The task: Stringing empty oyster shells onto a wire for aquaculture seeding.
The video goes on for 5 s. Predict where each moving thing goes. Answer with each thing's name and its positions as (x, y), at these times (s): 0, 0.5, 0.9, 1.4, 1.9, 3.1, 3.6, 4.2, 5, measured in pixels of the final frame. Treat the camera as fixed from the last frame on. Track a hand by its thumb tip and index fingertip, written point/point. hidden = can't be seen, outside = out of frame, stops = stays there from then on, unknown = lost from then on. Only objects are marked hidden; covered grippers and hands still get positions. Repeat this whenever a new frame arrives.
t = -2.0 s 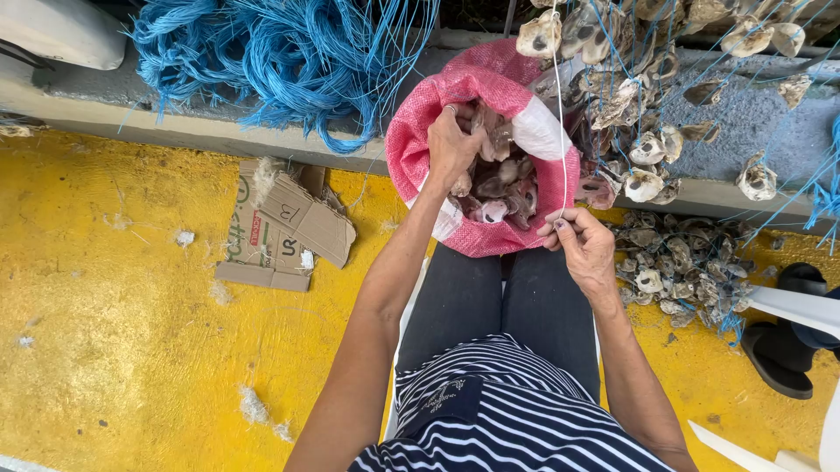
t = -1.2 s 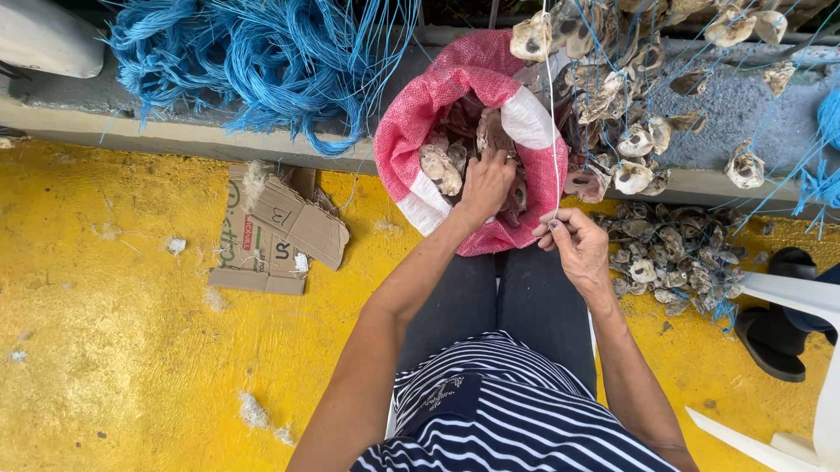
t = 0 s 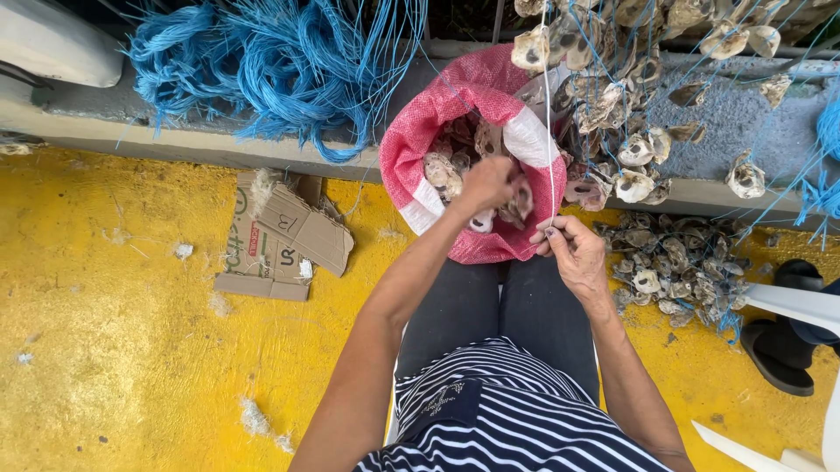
large cream oyster shell: (442, 174) (442, 174) (442, 174) (454, 178) (512, 194) stops
left hand: (510, 196)/(504, 184) (460, 154)/(465, 137) (446, 157)/(462, 136) (453, 177)/(441, 159) (465, 179)/(467, 173) (462, 191)/(462, 155) (453, 166)/(457, 154) (426, 162)/(429, 141) (449, 159)/(454, 151)

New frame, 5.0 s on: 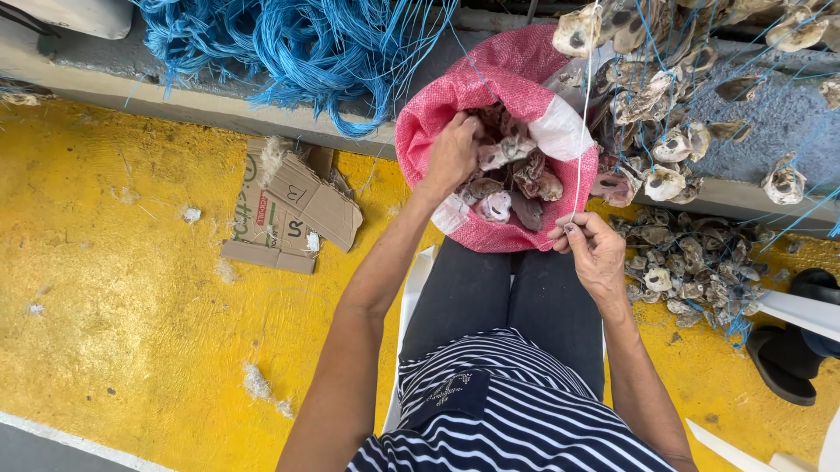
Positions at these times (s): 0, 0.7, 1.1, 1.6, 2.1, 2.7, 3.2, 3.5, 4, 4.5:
white stringing wire: (583, 131) (588, 125) (576, 104) (575, 88) (588, 89) (594, 101) (578, 109) (582, 109) (585, 112) (575, 115)
jagged whitish oyster shell: (509, 151) (518, 162) (509, 166) (510, 166) (512, 168) stops
left hand: (475, 140)/(482, 132) (479, 167)/(479, 152) (496, 191)/(506, 175) (485, 190)/(502, 176) (487, 172)/(480, 147) (472, 152)/(481, 145) (454, 138)/(466, 120) (448, 126)/(454, 123) (446, 131)/(451, 124) (438, 139)/(438, 135)
right hand: (570, 224)/(561, 221) (570, 219)/(560, 215) (558, 188)/(549, 182) (530, 173)/(532, 163) (534, 171)/(540, 160) (566, 181)/(564, 171) (556, 195)/(550, 187) (561, 198)/(555, 191) (565, 202)/(560, 195) (550, 208)/(545, 200)

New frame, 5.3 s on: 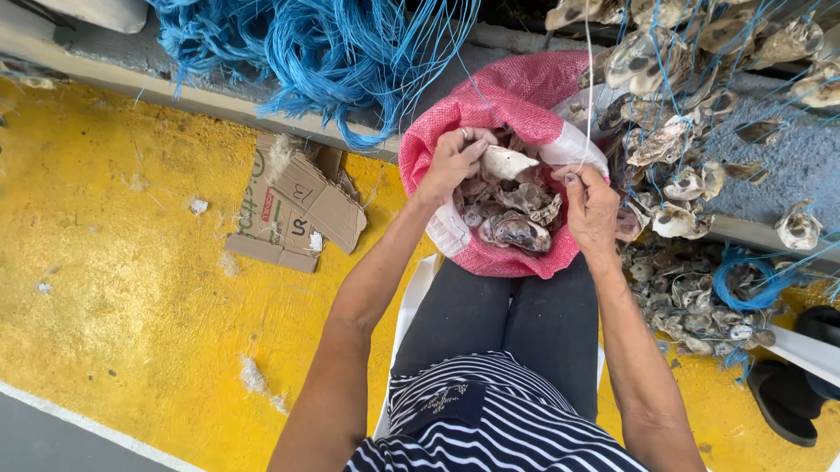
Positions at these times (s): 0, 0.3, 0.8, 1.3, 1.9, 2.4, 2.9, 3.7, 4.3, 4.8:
white stringing wire: (589, 102) (602, 96) (591, 101) (594, 103) (602, 105) (602, 106) (611, 111) (603, 109) (601, 107) (608, 104)
smooth white oyster shell: (507, 161) (524, 176) (550, 210) stops
left hand: (484, 142)/(492, 141) (526, 175)/(536, 175) (450, 193)/(453, 189) (473, 174)/(452, 176) (462, 174)/(467, 169) (501, 156)/(495, 147) (491, 169)/(500, 163) (462, 196)/(458, 167) (470, 201)/(462, 169) (490, 182)/(481, 155)
right hand: (571, 174)/(562, 170) (578, 171)/(569, 168) (573, 178)/(563, 176) (573, 177)/(564, 176) (580, 177)/(571, 177) (585, 177)/(575, 175) (593, 177)/(584, 173) (588, 177)/(579, 175) stops

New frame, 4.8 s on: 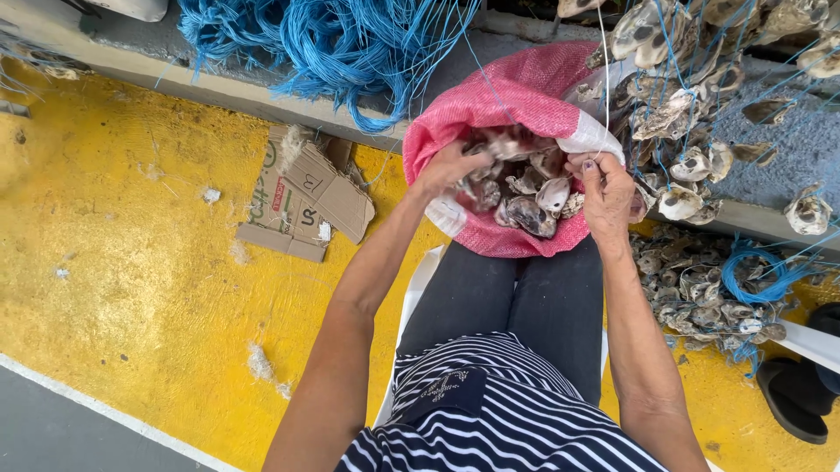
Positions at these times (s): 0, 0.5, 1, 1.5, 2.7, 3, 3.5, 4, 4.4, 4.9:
white stringing wire: (608, 87) (610, 93) (606, 103) (600, 110) (604, 110) (606, 110) (617, 106) (611, 112) (648, 128) (649, 128)
rough grey oyster shell: (500, 146) (528, 177) (534, 174) (539, 179) (531, 156) (531, 156) hidden hidden hidden hidden
left hand: (489, 168)/(481, 141) (530, 185)/(535, 182) (522, 172)/(526, 154) (540, 181)/(535, 157) (472, 171)/(478, 143) (495, 163)/(495, 153) (498, 160)/(501, 145) (515, 173)/(519, 149) (514, 173)/(502, 156) (501, 163)/(507, 151)
right hand: (585, 161)/(576, 159) (588, 169)/(580, 165) (568, 186)/(577, 174) (554, 192)/(565, 181) (577, 191)/(570, 184) (577, 192)/(571, 185) (572, 186)/(564, 179) (573, 190)/(565, 182) (598, 187)/(591, 181) (596, 185)/(589, 178)

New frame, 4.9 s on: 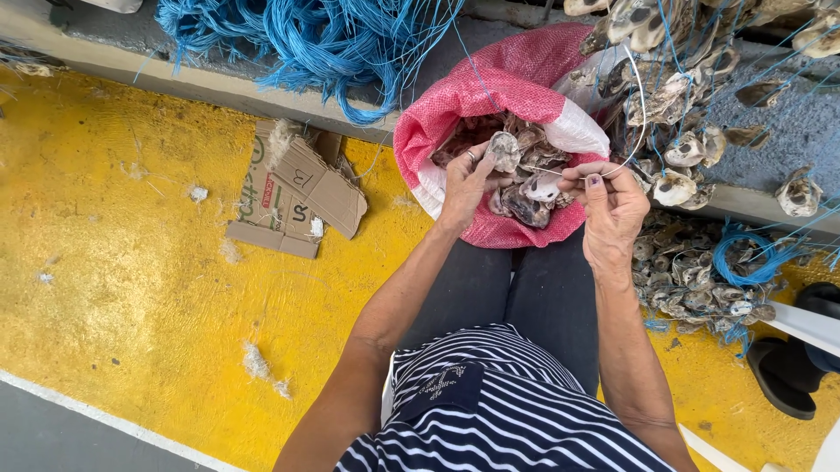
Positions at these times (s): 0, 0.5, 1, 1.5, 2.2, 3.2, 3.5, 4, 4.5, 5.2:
white stringing wire: (644, 115) (637, 114) (621, 108) (623, 111) (622, 115) (617, 114) (614, 114) (608, 112) (615, 112) (606, 121)
small round pale oyster shell: (504, 151) (488, 137) hidden hidden hidden hidden hidden hidden hidden hidden
white oyster shell with dark spot: hidden hidden hidden hidden hidden hidden hidden (501, 151) (521, 202) (521, 202)
left hand: (494, 154)/(500, 141) (481, 144)/(482, 127) (455, 163)/(462, 136) (484, 119)/(483, 136) (466, 162)/(465, 155) (454, 169)/(459, 160) (453, 180)/(458, 165) (514, 162)/(490, 156) (472, 156)/(469, 142) (467, 150)/(458, 126)
right hand: (591, 174)/(584, 167) (587, 176)/(580, 169) (579, 181)/(571, 176) (581, 183)/(574, 174) (581, 190)/(572, 182) (577, 188)/(567, 184) (577, 190)/(568, 184) (570, 192)/(563, 185) (580, 191)/(572, 184) (582, 197)/(571, 190)

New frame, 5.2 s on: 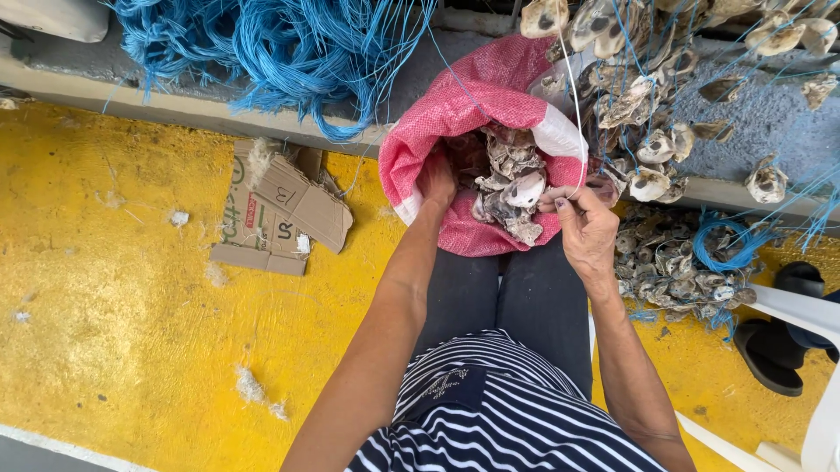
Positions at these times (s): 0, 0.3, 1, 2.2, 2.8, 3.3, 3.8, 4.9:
white stringing wire: (579, 123) (582, 120) (563, 115) (585, 126) (535, 82) (525, 68) (513, 82) (505, 104)
small white-grey oyster shell: hidden hidden (497, 172) (501, 178) (502, 193) (501, 173) (487, 177) (489, 178)
left hand: (448, 156)/(437, 133) (448, 159)/(442, 140) (494, 162)/(493, 151) (496, 169)/(497, 143) (506, 191)/(515, 192) (509, 157)/(523, 151) (499, 165)/(507, 165) (497, 154)/(508, 151)
right hand: (561, 199)/(550, 192) (558, 195)/(549, 189) (536, 191)/(529, 183) (548, 189)/(540, 181) (516, 196)/(507, 173) (529, 190)/(521, 180) (534, 210)/(528, 194) (540, 160)/(536, 154)

